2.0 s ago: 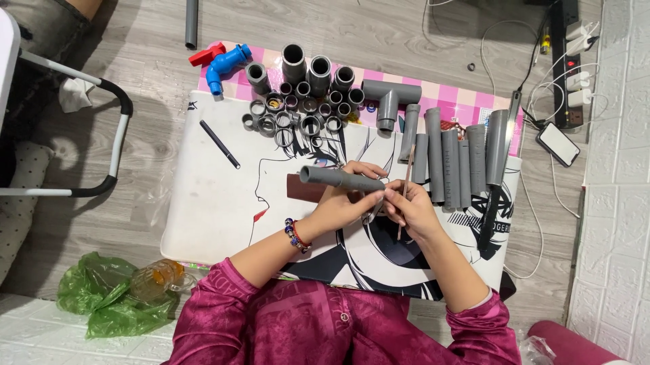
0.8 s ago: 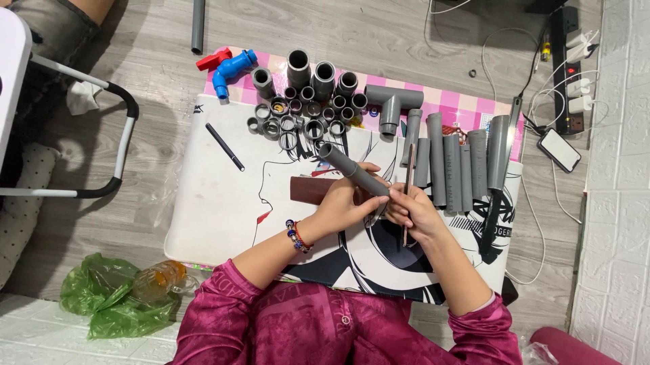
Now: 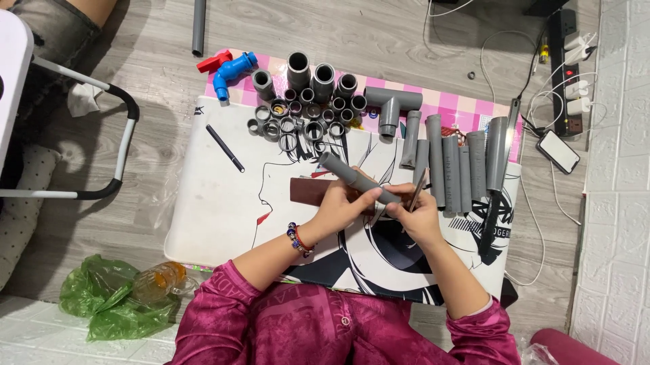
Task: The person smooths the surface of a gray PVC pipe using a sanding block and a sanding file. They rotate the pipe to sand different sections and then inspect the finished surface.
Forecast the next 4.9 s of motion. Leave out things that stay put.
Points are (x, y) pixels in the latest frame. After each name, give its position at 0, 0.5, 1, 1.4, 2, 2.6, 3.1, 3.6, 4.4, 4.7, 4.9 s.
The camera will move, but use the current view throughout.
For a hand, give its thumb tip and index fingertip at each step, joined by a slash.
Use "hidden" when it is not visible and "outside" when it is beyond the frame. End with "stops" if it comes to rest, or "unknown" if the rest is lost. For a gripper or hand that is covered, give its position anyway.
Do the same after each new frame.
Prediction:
gray PVC pipe with angled tip: (360, 180) (359, 179) (355, 176) (355, 173) (342, 170) (384, 198) (384, 206) (374, 205) (372, 207) (402, 198) (405, 198)
long black sanding file: (415, 198) (412, 216) (402, 227) (402, 227) (448, 158) (441, 175) stops
left hand: (382, 192)/(377, 189) (377, 182)/(368, 199) (377, 180)/(364, 192) (376, 179)/(364, 191) (354, 171)/(359, 171) (386, 200)/(379, 209) (363, 216)/(357, 197) (356, 218)/(355, 191) (357, 220)/(356, 193) (355, 223)/(357, 190) (354, 231)/(361, 192)
right hand: (383, 204)/(386, 187) (385, 205)/(383, 191) (388, 197)/(386, 195) (390, 197)/(387, 195) (446, 163)/(455, 149) (378, 223)/(384, 201) (381, 208)/(379, 195) (374, 208)/(370, 196) (376, 210)/(371, 199) (385, 207)/(369, 201) (384, 200)/(367, 196)

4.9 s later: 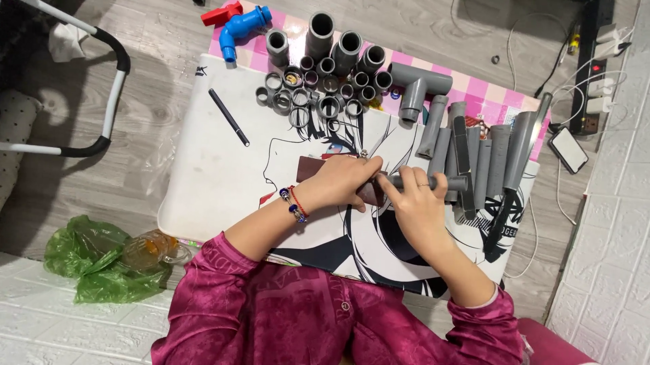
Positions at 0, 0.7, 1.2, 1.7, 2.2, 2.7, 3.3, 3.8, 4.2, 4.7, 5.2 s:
gray PVC pipe with angled tip: (421, 182) (420, 184) (415, 165) (407, 184) (403, 185) (406, 177) (409, 167) (413, 164) (414, 164) (420, 169) (422, 168)
reddish-brown sanding block: (310, 168) (313, 167) (309, 168) (313, 171) (313, 171) (313, 171) (313, 171) (313, 171) (313, 171) (369, 169) (367, 169)
left hand: (362, 211)/(373, 171) (362, 207)/(376, 163) (380, 191)/(379, 164) (393, 194)/(400, 158) (375, 154)/(394, 165) (386, 168)/(393, 165) (370, 145)/(392, 148) (374, 156)/(393, 148) (376, 158)/(395, 146) (370, 170)/(358, 157) (363, 181)/(358, 159)
right hand: (398, 182)/(381, 177) (395, 189)/(385, 185) (410, 167)/(409, 152) (403, 187)/(395, 172) (398, 188)/(393, 171) (398, 180)/(397, 166) (402, 171)/(405, 159) (408, 166)/(409, 157) (406, 168)/(408, 157) (389, 177)/(388, 163) (388, 171)/(386, 162)

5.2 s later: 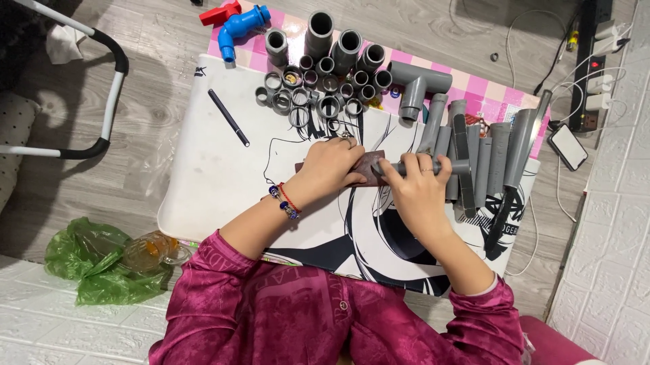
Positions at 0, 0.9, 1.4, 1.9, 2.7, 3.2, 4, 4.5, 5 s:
gray PVC pipe with angled tip: (421, 167) (413, 177) (410, 177) (413, 176) (412, 171) (408, 185) (411, 174) (408, 184) (412, 178)
left hand: (363, 180)/(357, 158) (362, 179)/(351, 164) (358, 177)/(353, 157) (360, 176)/(347, 162) (359, 177)/(345, 162) (358, 175)/(344, 164) (359, 177)/(349, 160) (359, 177)/(351, 160) (358, 178)/(347, 165)
right hand: (387, 170)/(385, 161) (387, 167)/(380, 161) (381, 172)/(377, 166) (379, 174)/(380, 166) (378, 161)/(380, 148) (375, 176)/(370, 166) (378, 163)/(376, 153) (375, 172)/(371, 164) (378, 170)/(373, 162)

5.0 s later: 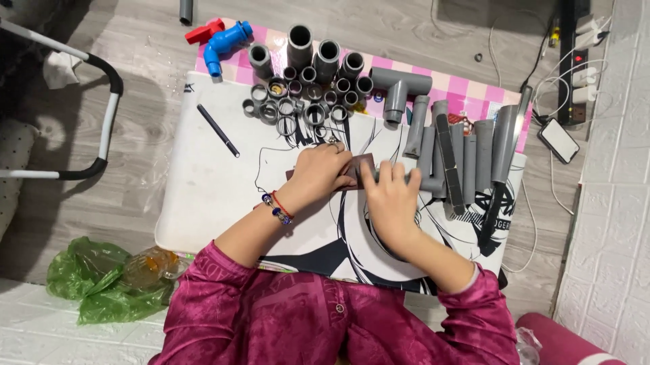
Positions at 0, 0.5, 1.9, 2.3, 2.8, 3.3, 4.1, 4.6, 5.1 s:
gray PVC pipe with angled tip: (403, 179) (401, 167) (408, 175) (408, 181) (405, 174) (417, 169) (407, 157) (396, 162) (398, 157)
left hand: (352, 182)/(340, 170) (355, 183)/(346, 167) (356, 183)/(346, 168) (354, 182)/(348, 165) (354, 184)/(347, 164) (359, 182)/(340, 170) (361, 159)/(349, 161) (361, 161)/(350, 160) (369, 180)/(375, 149)
right hand: (369, 174)/(364, 166) (369, 162)/(365, 153) (379, 172)/(367, 160) (381, 177)/(368, 168) (380, 165)/(366, 153) (381, 168)/(373, 149) (398, 159)/(408, 142) (391, 166)/(393, 152) (392, 162)/(390, 142)

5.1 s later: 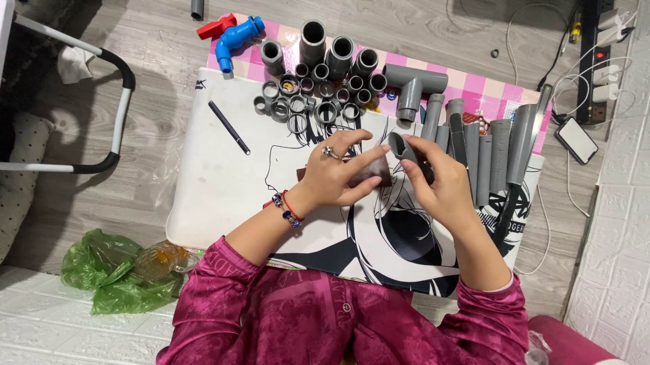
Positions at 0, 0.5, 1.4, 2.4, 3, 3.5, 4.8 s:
gray PVC pipe with angled tip: (410, 155) (414, 167) (412, 161) (408, 175) (415, 157) (402, 169) (397, 167)
left hand: (380, 179)/(387, 147) (379, 177)/(396, 150) (365, 145)/(373, 127) (371, 179)/(381, 170) (366, 144)/(368, 132) (388, 184)/(382, 165) (364, 142)/(365, 116)
right hand: (404, 161)/(403, 140) (407, 171)/(405, 151) (412, 163)/(402, 147) (413, 177)/(399, 165) (418, 163)/(410, 147) (395, 180)/(393, 156) (400, 170)/(390, 156)

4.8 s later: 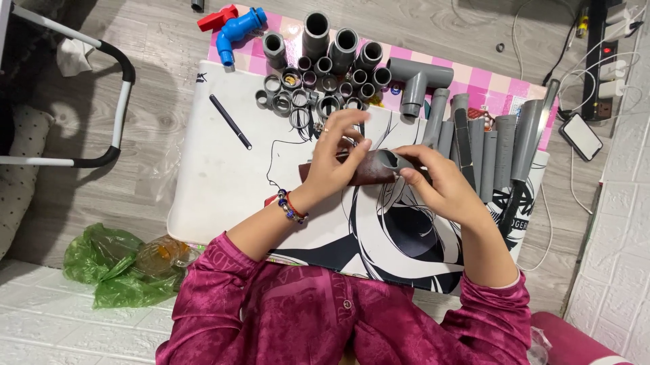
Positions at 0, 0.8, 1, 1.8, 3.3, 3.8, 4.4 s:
gray PVC pipe with angled tip: (400, 165) (412, 170) (413, 170) (426, 141) (417, 148) (423, 159) (412, 166)
left hand: (367, 139)/(368, 113) (377, 183)/(394, 169) (374, 183)/(393, 170) (366, 173)/(397, 149) (387, 174)/(397, 141) (372, 148)/(372, 160) (368, 144)/(366, 164)
right hand: (403, 169)/(393, 154) (402, 174)/(392, 158) (401, 174)/(393, 157) (417, 144)/(419, 126) (414, 154)/(418, 127) (404, 160)/(416, 141) (401, 163)/(407, 150)

